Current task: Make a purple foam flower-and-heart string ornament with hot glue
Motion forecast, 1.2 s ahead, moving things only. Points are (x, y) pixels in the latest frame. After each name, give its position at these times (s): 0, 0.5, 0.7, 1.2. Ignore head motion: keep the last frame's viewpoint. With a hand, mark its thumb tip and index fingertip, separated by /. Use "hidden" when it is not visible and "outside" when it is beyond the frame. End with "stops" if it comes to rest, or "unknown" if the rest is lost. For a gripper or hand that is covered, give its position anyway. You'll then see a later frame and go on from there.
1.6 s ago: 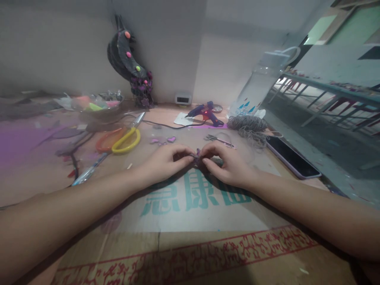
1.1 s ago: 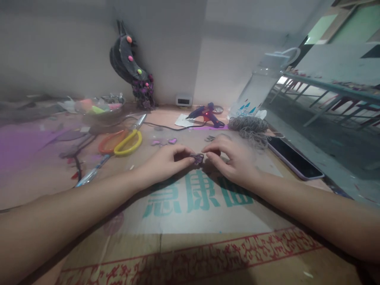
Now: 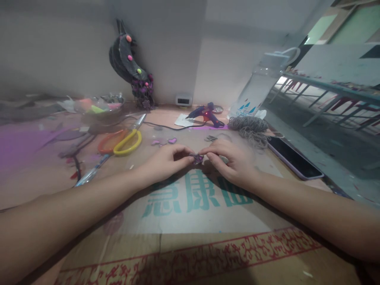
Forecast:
right hand: (207, 155)/(199, 156) (208, 154)/(202, 153) (215, 145)/(219, 142) (208, 150)/(207, 152)

